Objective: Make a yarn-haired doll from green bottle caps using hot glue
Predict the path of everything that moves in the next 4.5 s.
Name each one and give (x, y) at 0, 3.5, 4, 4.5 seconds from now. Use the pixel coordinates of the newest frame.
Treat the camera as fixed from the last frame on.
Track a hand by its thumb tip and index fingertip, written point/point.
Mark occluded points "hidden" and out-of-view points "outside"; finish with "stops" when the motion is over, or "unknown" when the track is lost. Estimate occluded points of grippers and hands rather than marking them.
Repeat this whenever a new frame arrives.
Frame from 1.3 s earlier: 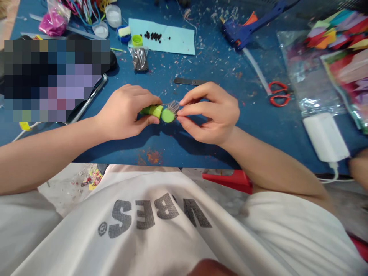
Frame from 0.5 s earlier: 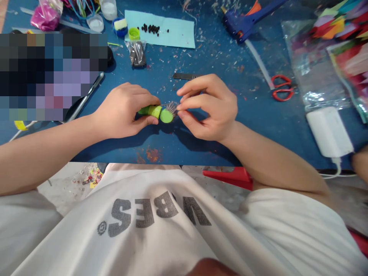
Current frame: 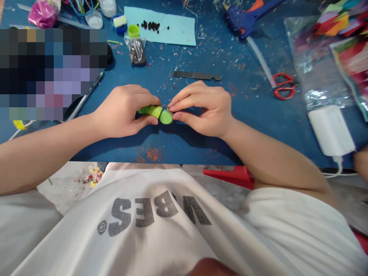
green bottle-cap doll: (159, 113) (152, 119) stops
right hand: (168, 117)/(168, 116) (178, 22)/(172, 28) (114, 45)/(121, 45) outside

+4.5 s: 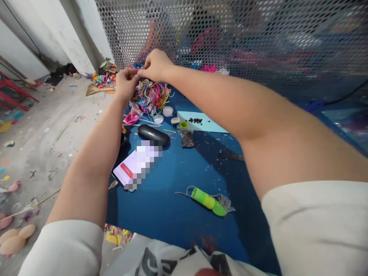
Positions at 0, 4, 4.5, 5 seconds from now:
long grey yarn strand: hidden outside (318, 222) (266, 167)

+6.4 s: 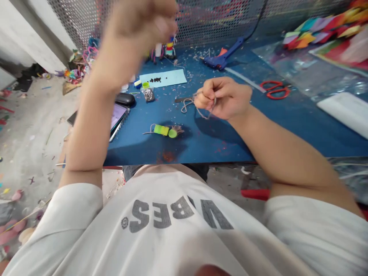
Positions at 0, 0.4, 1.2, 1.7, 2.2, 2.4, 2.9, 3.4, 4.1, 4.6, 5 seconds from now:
long grey yarn strand: (195, 106) (199, 112) (201, 110) (203, 110) (218, 111) (219, 111) (186, 119) (189, 121) (189, 120) (194, 120) (196, 120)
right hand: (210, 95)/(213, 99) (212, 88)/(213, 99) (216, 80)/(218, 88) (216, 81)/(213, 81) (247, 97)/(242, 88) (232, 89)/(240, 79) (179, 106)/(188, 107) (181, 108)/(189, 108) (179, 95)/(181, 97) (183, 92)/(184, 99) (188, 90)/(188, 97)

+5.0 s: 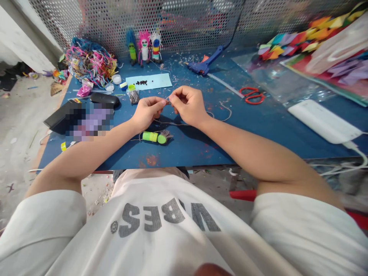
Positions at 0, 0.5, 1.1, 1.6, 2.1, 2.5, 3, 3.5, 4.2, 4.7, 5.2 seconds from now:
long grey yarn strand: (179, 124) (185, 123) (199, 117) (196, 120) (196, 117) (195, 119) (194, 120) (197, 117) (190, 117) (189, 117) (170, 116)
short grey yarn piece: hidden hidden hidden hidden hidden hidden hidden hidden hidden (112, 80) (167, 49)
flat metal blade: (179, 101) (179, 101) (179, 101) (173, 99) (177, 92) (176, 94) (174, 94) (200, 51) (189, 69) (192, 72) (197, 78)
left hand: (168, 99)/(166, 106) (168, 103)/(166, 108) (166, 97)/(162, 104) (163, 96)/(160, 104) (163, 93)/(160, 103) (165, 93)/(160, 103) (164, 97)/(160, 103) (163, 102)/(159, 108) (110, 100)/(102, 102) (117, 82)/(107, 87) (159, 51)/(162, 63)
right hand: (168, 95)/(171, 101) (168, 92)/(175, 97) (219, 72)/(220, 95) (176, 101)/(179, 101) (178, 96)/(180, 95) (178, 96)/(180, 96) (178, 96)/(178, 98) (194, 68)/(193, 79) (187, 81)/(192, 85) unknown

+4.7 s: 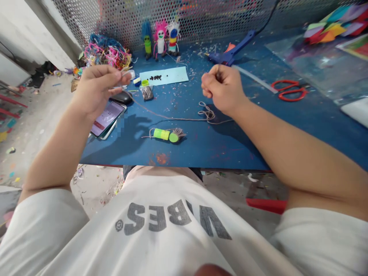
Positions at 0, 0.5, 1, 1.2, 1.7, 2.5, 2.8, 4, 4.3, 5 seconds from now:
green bottle-cap doll: (166, 135) (166, 135) (166, 135) (168, 136) (194, 108) (176, 66) (175, 66) (179, 66) stops
long grey yarn strand: (205, 114) (184, 114) (211, 114) stops
short grey yarn piece: (125, 75) (185, 38) (190, 82) (191, 96) (194, 123) hidden hidden hidden hidden hidden
flat metal blade: (213, 64) (219, 70) (204, 93) (202, 98) (200, 108) stops
blue hot glue gun: (228, 54) (228, 54) (228, 54) (228, 54) (229, 53) (244, 7) (226, 28) (225, 31) (227, 31) (254, 9)
left hand: (130, 77)/(120, 83) (176, 41)/(178, 55) (156, 125)/(153, 129) (155, 141)/(154, 147) (184, 122)/(186, 126) (181, 78)/(180, 81) (182, 77)/(181, 81) (187, 78)/(184, 83) (186, 78)/(182, 84) (184, 79)/(182, 83)

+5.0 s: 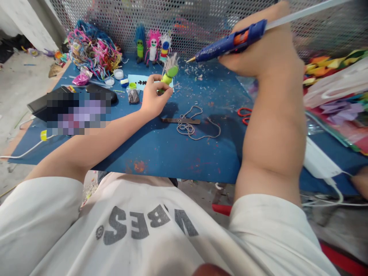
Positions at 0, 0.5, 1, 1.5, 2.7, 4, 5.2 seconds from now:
green bottle-cap doll: (167, 77) (167, 76) (162, 84) (146, 114) (149, 126) (151, 129) (151, 132)
short grey yarn piece: hidden hidden hidden (150, 125) (161, 123) (164, 125) (159, 129)
blue hot glue gun: (231, 44) (228, 56) (209, 82) (206, 83) stops
left hand: (170, 90)/(168, 93) (170, 87)/(167, 91) (165, 91)/(165, 97) (149, 129)/(148, 129) (152, 132)/(127, 134) (152, 136)/(130, 135) (152, 137)/(130, 137)
right hand: (221, 57)/(236, 52) (229, 61)/(234, 58) (220, 81)/(217, 66) (154, 133)/(149, 130) (163, 134)/(156, 129) (161, 135)/(157, 130) (163, 137)/(157, 130)

